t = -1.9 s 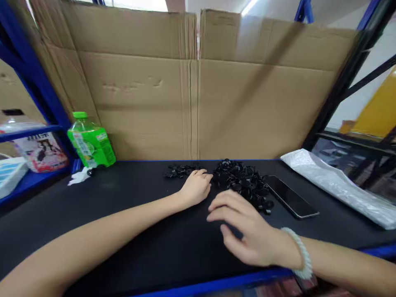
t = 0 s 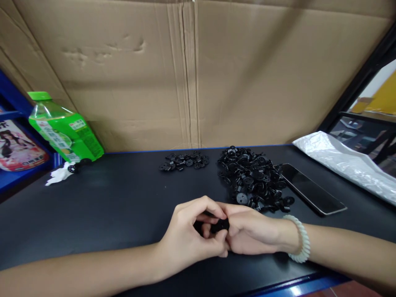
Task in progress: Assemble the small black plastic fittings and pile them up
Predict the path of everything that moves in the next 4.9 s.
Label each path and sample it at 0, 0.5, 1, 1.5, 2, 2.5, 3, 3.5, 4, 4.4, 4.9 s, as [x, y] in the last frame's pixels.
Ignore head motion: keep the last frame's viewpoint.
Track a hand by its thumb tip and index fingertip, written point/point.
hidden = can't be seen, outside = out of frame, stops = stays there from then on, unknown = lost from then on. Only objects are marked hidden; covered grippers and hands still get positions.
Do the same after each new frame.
small black plastic fitting: [221, 225] [220, 207] hidden hidden hidden hidden hidden hidden hidden hidden hidden
small black plastic fitting: hidden hidden hidden [215, 195] [217, 205] [224, 220] [224, 227] [225, 211] [225, 214] [223, 222] [223, 218]
left hand: [219, 231]/[224, 223] [208, 202]/[213, 198] [210, 199]/[208, 177] [210, 197]/[219, 195] [214, 214]/[219, 200] [228, 234]/[234, 214] [231, 239]/[234, 226] [221, 215]/[230, 206] [224, 219]/[232, 213] [221, 225]/[230, 222] [222, 221]/[231, 214]
right hand: [233, 242]/[212, 222] [229, 228]/[207, 194] [243, 203]/[222, 179] [231, 231]/[216, 222] [220, 207]/[218, 215] [227, 234]/[209, 214] [236, 246]/[207, 218] [231, 230]/[214, 211] [229, 227]/[213, 209] [228, 236]/[205, 209] [229, 231]/[200, 195]

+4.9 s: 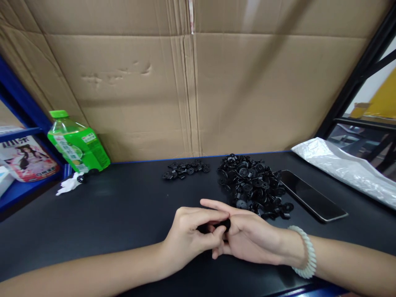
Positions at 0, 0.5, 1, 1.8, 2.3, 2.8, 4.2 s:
small black plastic fitting: [224, 224] [224, 215] hidden hidden hidden hidden hidden
small black plastic fitting: hidden hidden hidden [207, 213] [210, 216] [225, 238] hidden
left hand: [223, 228]/[231, 221] [208, 206]/[222, 209] [209, 203]/[211, 183] [206, 216]/[212, 213] [211, 221]/[216, 212] [228, 246]/[231, 234] [200, 215]/[211, 216]
right hand: [230, 237]/[201, 202] [231, 229]/[209, 188] [254, 192]/[235, 168] [243, 252]/[218, 250] [236, 246]/[233, 238] [233, 255]/[205, 224] [248, 193]/[236, 179]

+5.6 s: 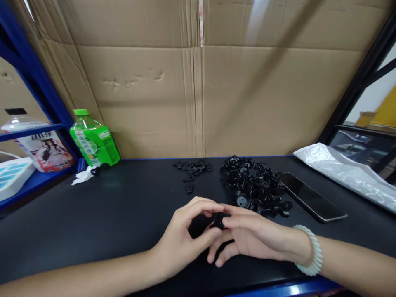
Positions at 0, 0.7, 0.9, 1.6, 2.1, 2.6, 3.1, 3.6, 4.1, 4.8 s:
small black plastic fitting: [218, 221] [221, 230] [222, 235] [222, 244] [228, 216] hidden hidden hidden hidden hidden
small black plastic fitting: [189, 188] [189, 188] [189, 188] [189, 188] [187, 188] [186, 188] [214, 210] [218, 223] [220, 227] [222, 226]
left hand: [219, 230]/[226, 214] [223, 240]/[227, 223] [225, 244]/[230, 231] [219, 251]/[222, 242] [208, 218]/[220, 215] [196, 190]/[191, 182] [213, 217]/[219, 206] [222, 230]/[230, 221] [228, 237]/[233, 225] [221, 229]/[229, 221]
right hand: [221, 222]/[209, 219] [228, 239]/[204, 217] [234, 246]/[205, 225] [224, 264]/[212, 231] [230, 225]/[215, 200] [250, 184]/[238, 169] [222, 218]/[213, 202] [220, 229]/[206, 209] [226, 244]/[206, 220] [225, 239]/[202, 207]

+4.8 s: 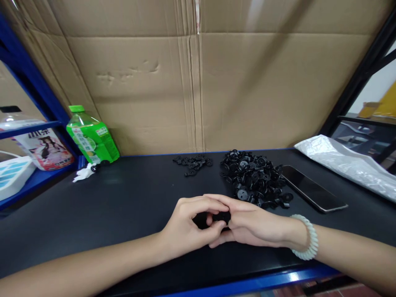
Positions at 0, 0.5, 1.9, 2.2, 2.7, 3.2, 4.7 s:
small black plastic fitting: [191, 173] [191, 173] [191, 184] [195, 191] [223, 216] [225, 222] hidden
left hand: [221, 221]/[229, 213] [221, 224]/[216, 236] [197, 186]/[197, 187] [205, 192]/[205, 188] [226, 223]/[225, 213] [228, 229]/[226, 222] [195, 182]/[198, 176]
right hand: [225, 230]/[202, 200] [225, 225]/[203, 196] [245, 193]/[227, 184] [238, 212]/[221, 202] [230, 228]/[206, 202] [229, 235]/[207, 212] [238, 198]/[223, 194]

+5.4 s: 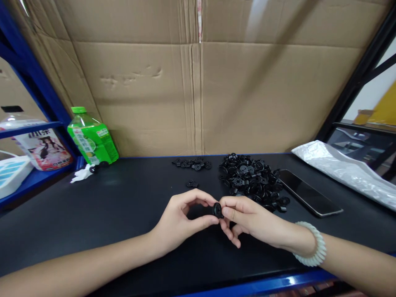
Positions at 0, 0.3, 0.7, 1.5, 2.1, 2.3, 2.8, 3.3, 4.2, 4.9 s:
small black plastic fitting: [217, 210] [218, 216] [221, 221] [221, 223] [221, 220] [219, 207] hidden hidden hidden hidden
small black plastic fitting: [192, 185] [192, 185] [192, 185] [192, 185] [192, 185] [192, 185] [192, 185] [203, 190] [218, 216] [221, 222]
left hand: [218, 220]/[216, 206] [219, 223]/[221, 212] [223, 229]/[231, 216] [220, 224]/[227, 221] [215, 213]/[224, 213] [205, 198]/[215, 193] [195, 189]/[203, 176] [204, 194]/[203, 186] [219, 222]/[229, 210] [224, 230]/[232, 221]
right hand: [217, 208]/[225, 221] [219, 219]/[212, 212] [222, 234]/[209, 216] [228, 236]/[199, 207] [225, 233]/[202, 197] [220, 220]/[206, 195] [246, 181]/[237, 165] [224, 204]/[218, 188] [221, 226]/[205, 205] [223, 236]/[208, 217]

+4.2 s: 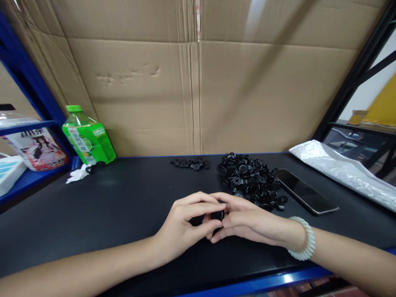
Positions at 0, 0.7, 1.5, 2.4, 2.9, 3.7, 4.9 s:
small black plastic fitting: [218, 215] [220, 221] [225, 201] hidden hidden hidden hidden
small black plastic fitting: hidden hidden hidden hidden [197, 201] [217, 218] hidden
left hand: [219, 221]/[228, 209] [224, 229]/[231, 220] [207, 204]/[222, 202] [198, 189]/[203, 175] [202, 202]/[207, 202] [222, 228]/[229, 213] [193, 183]/[194, 173]
right hand: [220, 225]/[205, 204] [223, 236]/[208, 217] [230, 215]/[212, 192] [223, 230]/[199, 221] [225, 220]/[218, 214] [219, 231]/[202, 212] [252, 172]/[240, 158]

